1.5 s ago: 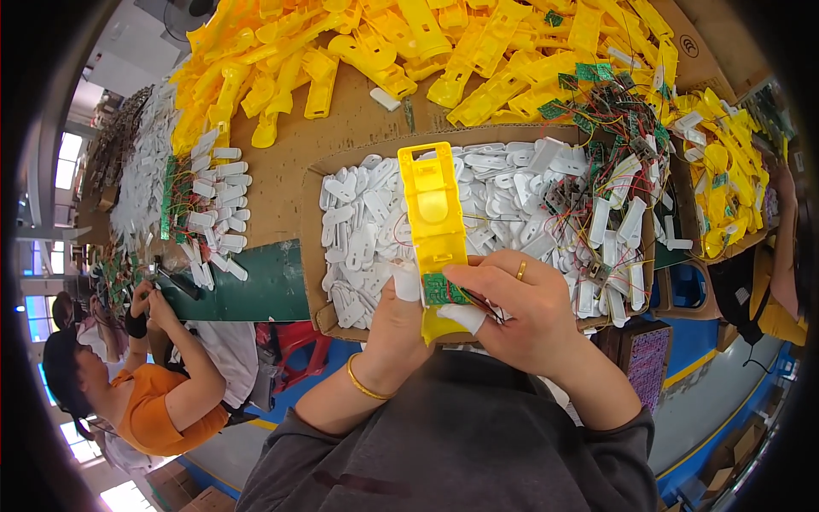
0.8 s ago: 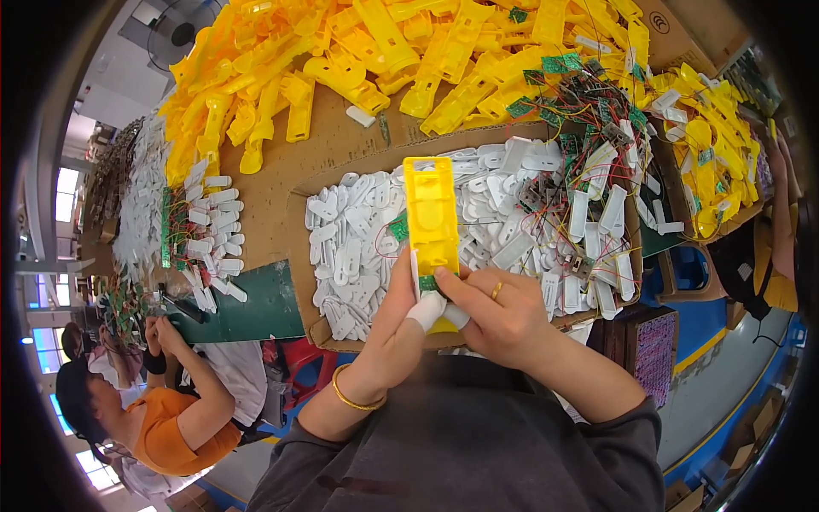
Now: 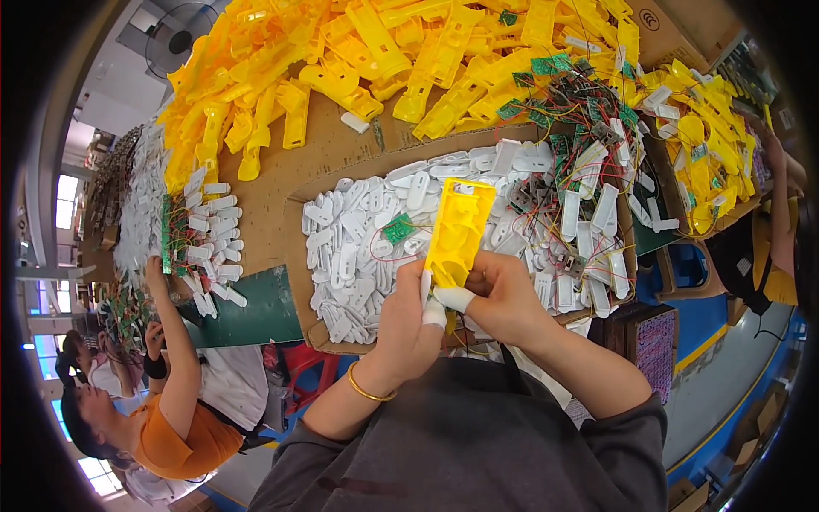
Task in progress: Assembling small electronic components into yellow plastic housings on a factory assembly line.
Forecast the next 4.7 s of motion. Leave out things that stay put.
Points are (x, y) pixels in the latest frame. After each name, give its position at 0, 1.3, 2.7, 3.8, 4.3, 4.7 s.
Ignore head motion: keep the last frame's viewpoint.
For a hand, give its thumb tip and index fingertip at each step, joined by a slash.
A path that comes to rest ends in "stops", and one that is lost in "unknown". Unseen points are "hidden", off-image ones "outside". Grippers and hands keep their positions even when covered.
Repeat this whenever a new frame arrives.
yellow plastic housing: (457, 247) (713, 92) hidden hidden hidden hidden
yellow plastic housing: hidden hidden (359, 278) (336, 292) (357, 291) (375, 286)
left hand: (435, 303)/(432, 260) (362, 123)/(366, 103) (363, 296)/(381, 266) (329, 297)/(352, 288) (341, 288)/(376, 287) (355, 286)/(397, 279)
right hand: (441, 295)/(433, 270) (728, 117)/(720, 101) (462, 279)/(458, 276) unknown

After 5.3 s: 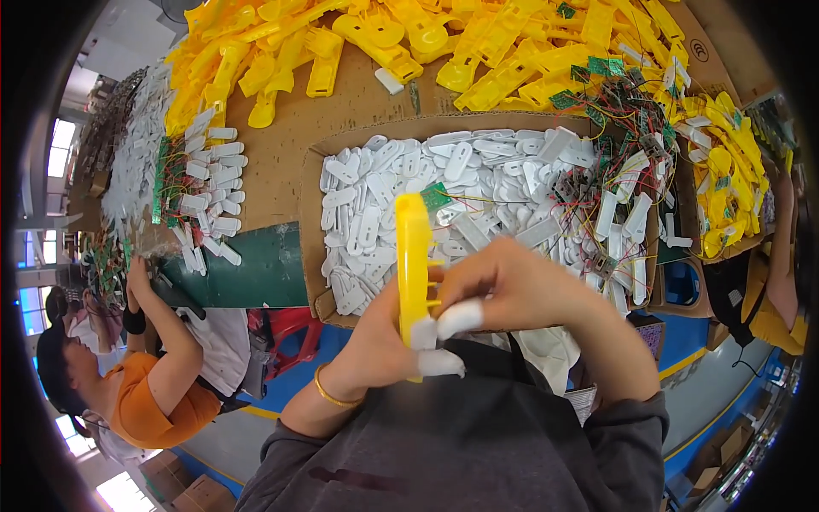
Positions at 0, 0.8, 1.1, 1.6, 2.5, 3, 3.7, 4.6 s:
yellow plastic housing: (413, 282) (373, 245) (372, 245) (389, 236) (438, 228) (454, 224) (466, 223) (482, 225)
green circuit board with wires: (435, 196) (488, 282) (481, 265) (484, 259) (453, 285) (469, 285) (510, 291) (487, 286)
small white plastic cover: (424, 333) (419, 307) (399, 279) (413, 263) hidden hidden hidden hidden
left hand: (452, 334)/(441, 268) (467, 313)/(436, 241) (453, 293)/(427, 240) (451, 269)/(426, 235) (402, 249)/(461, 225) (423, 245)/(462, 224) (447, 248)/(481, 228) (449, 259)/(485, 245)
right hand: (448, 297)/(442, 293) (508, 273)/(487, 261) (514, 268)/(486, 244) (513, 270)/(493, 236) (463, 294)/(464, 267) (484, 297)/(474, 274) (507, 301)/(523, 278) (505, 299)/(494, 276)

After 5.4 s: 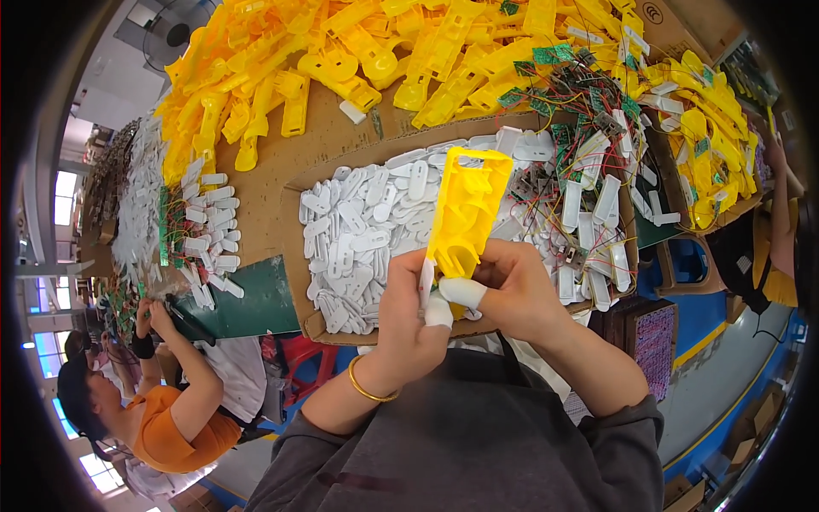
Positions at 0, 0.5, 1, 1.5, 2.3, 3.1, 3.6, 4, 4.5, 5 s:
yellow plastic housing: (465, 228) (436, 209) (435, 216) (443, 218) (434, 208) (603, 135) hidden hidden hidden hidden
green circuit board with wires: (437, 279) (438, 269) (440, 278) (440, 283) (445, 272) (580, 169) hidden hidden hidden hidden
small white plastic cover: (426, 282) (410, 256) (411, 269) (422, 277) (414, 264) (583, 142) hidden hidden hidden hidden
yellow plastic housing: hidden (454, 33) (454, 33) (454, 33) (454, 33) (454, 33) (375, 53) (301, 83) (387, 263) (418, 271)
left hand: (437, 299)/(435, 257) (427, 278)/(428, 227) (430, 288)/(422, 241) (441, 291)/(429, 248) (431, 279)/(428, 233) (450, 222)/(438, 153) (435, 35)/(456, 26) (339, 125)/(331, 104) (421, 299)/(401, 245) (415, 269)/(447, 249)
right hand: (447, 290)/(436, 261) (449, 286)/(433, 240) (449, 293)/(439, 246) (454, 280)/(441, 251) (455, 286)/(453, 234) (598, 169)/(581, 142) (604, 217)/(587, 195) (499, 274)/(490, 265) (448, 323)/(440, 310) (445, 292)/(449, 298)

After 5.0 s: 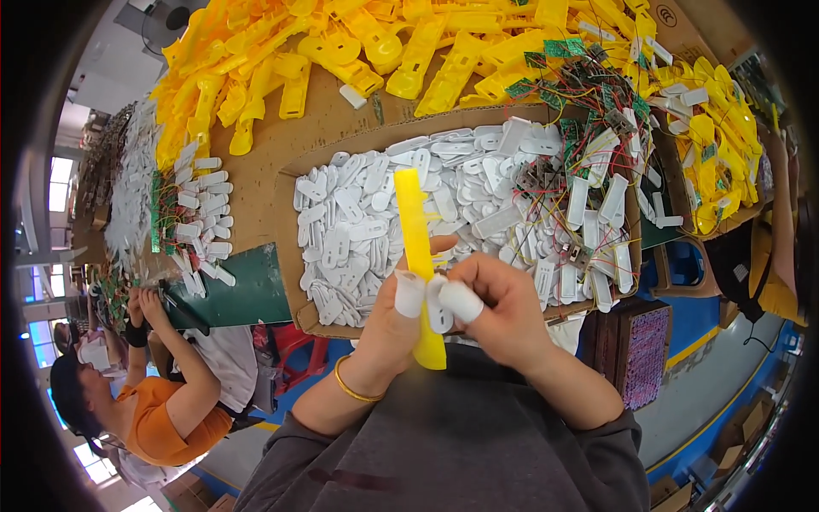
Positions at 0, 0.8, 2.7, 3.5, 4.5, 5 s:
yellow plastic housing: (418, 266) (399, 298) (342, 263) (412, 231) (462, 224) (494, 236)
small white plastic cover: (439, 305) (417, 332) (347, 263) (407, 268) (428, 265) (436, 280)
green circuit board with wires: hidden hidden (433, 292) (422, 278) (444, 279) (444, 272)
left hand: (414, 263)/(448, 242) (452, 349)/(430, 283) (349, 258)/(397, 244) (419, 285)/(421, 239) (440, 290)/(447, 233) (444, 293)/(444, 240)
right hand: (445, 289)/(448, 294) (520, 89)/(508, 84) (436, 319)/(435, 278) (456, 297)/(434, 271) (459, 284)/(444, 250) (450, 291)/(440, 261)

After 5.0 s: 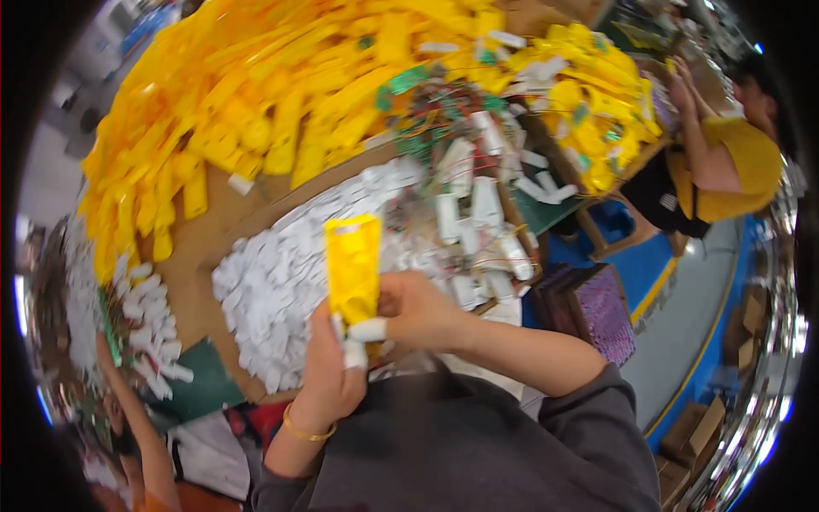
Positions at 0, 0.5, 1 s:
yellow plastic housing: (354, 279) (322, 272) (579, 58)
small white plastic cover: (338, 328) (303, 294) hidden
green circuit board with wires: (337, 320) (332, 314) (583, 43)
left hand: (348, 336)/(332, 292) (306, 304)/(335, 270) (288, 301)/(304, 278)
right hand: (352, 333)/(337, 310) (349, 326)/(322, 299) (594, 59)/(574, 50)

